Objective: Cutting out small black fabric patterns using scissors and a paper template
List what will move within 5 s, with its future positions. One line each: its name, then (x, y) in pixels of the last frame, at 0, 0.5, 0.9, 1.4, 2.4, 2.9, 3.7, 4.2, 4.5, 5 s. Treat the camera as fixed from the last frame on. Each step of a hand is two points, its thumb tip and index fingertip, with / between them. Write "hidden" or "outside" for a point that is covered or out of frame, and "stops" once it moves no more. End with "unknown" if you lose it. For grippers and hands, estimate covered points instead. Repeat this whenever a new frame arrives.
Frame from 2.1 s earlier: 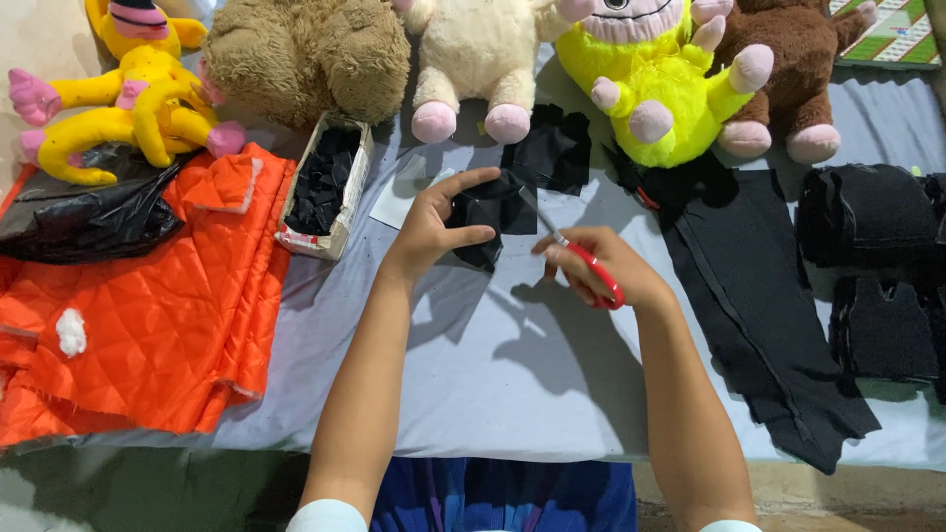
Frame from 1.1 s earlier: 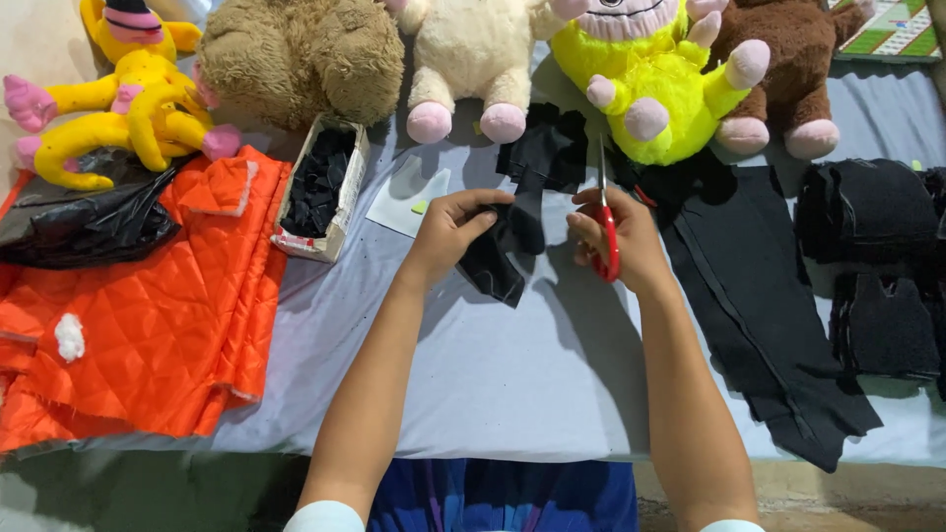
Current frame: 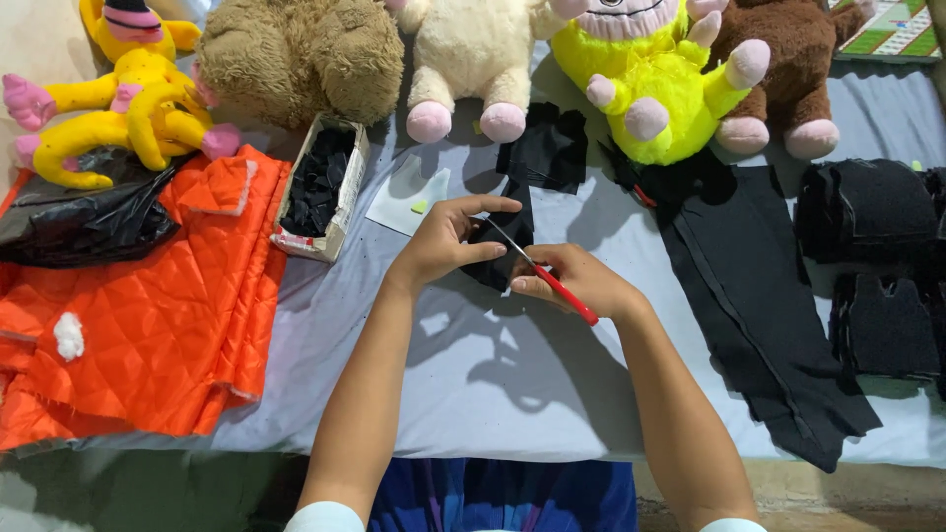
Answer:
red-handled scissors: (542, 273) (542, 274) (543, 272) (549, 267) (577, 219) (572, 223) (544, 236) (566, 219) stops
small black fabric piece: (494, 248) (494, 248) (494, 248) (493, 247) (521, 228) (504, 223) (497, 251) (505, 221) (509, 235) (510, 231)
left hand: (500, 253)/(510, 208) (502, 257)/(512, 210) (501, 257)/(513, 210) (500, 253)/(509, 196) (488, 205)/(485, 259) (467, 201)/(477, 205) (498, 215)/(517, 203) (494, 216)/(487, 172) (498, 212)/(495, 176) (502, 213)/(511, 194)
right hand: (516, 283)/(522, 288) (519, 280)/(528, 289) (522, 279)/(528, 291) (526, 277)/(533, 285) (562, 219)/(555, 215) (552, 223)/(551, 215) (518, 243)/(515, 240) (546, 216)/(542, 213) (546, 214)/(543, 217) (541, 222)/(541, 216)

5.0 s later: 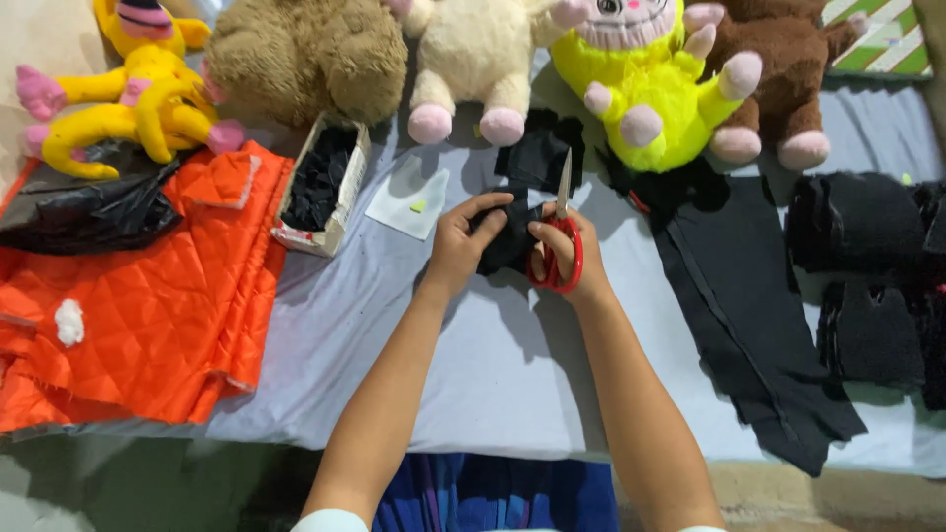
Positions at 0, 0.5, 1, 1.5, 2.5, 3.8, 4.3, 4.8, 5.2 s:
red-handled scissors: (560, 225) (544, 234) (530, 251) (527, 256) (529, 256) (531, 254) (532, 254) (571, 222) (558, 230)
small black fabric piece: (507, 235) (485, 227) (463, 201) (471, 208) (476, 211) (480, 209) (482, 209) (510, 236) (506, 245)
left hand: (499, 217)/(509, 199) (492, 208)/(486, 183) (478, 206)/(454, 164) (497, 227)/(468, 164) (503, 235)/(481, 169) (506, 231)/(480, 168) (504, 231)/(478, 166) (526, 269)/(518, 195) (523, 244)/(514, 239)
right hand: (538, 226)/(538, 221) (514, 242)/(514, 232) (510, 252)/(504, 261) (506, 257)/(506, 270) (505, 256)/(513, 273) (505, 257)/(513, 273) (506, 252)/(514, 273) (546, 216)/(541, 217) (529, 235)/(530, 233)

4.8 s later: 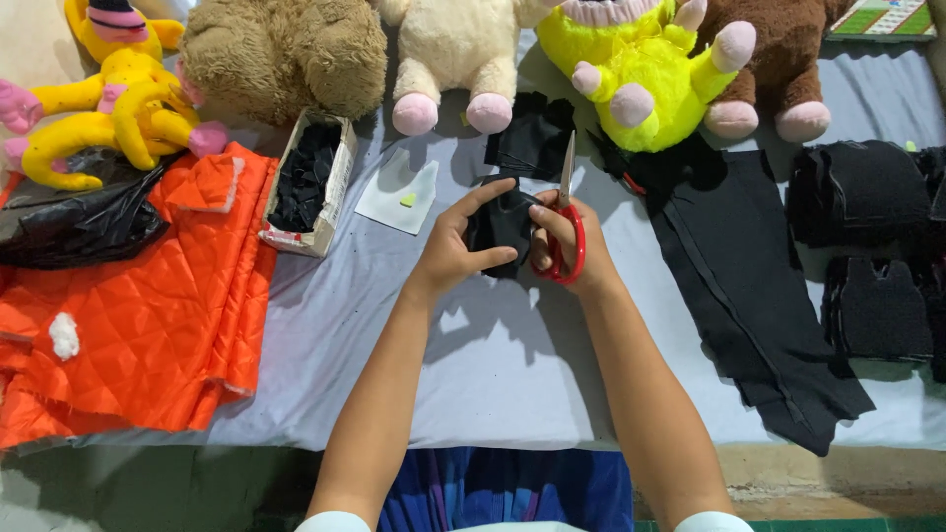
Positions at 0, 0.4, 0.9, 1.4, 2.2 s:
red-handled scissors: (565, 211) (552, 220) (540, 238) (526, 260) (522, 257)
small black fabric piece: (503, 228) (499, 238) (480, 218) (474, 227) (474, 232)
left hand: (519, 261)/(509, 185) (516, 236)/(507, 231) (472, 199)/(452, 179) (474, 205)/(455, 172) (483, 221)/(465, 173)
right hand: (539, 206)/(535, 207) (522, 226)/(524, 224) (516, 234)/(512, 250) (503, 265)/(520, 287) (496, 262)/(513, 278)

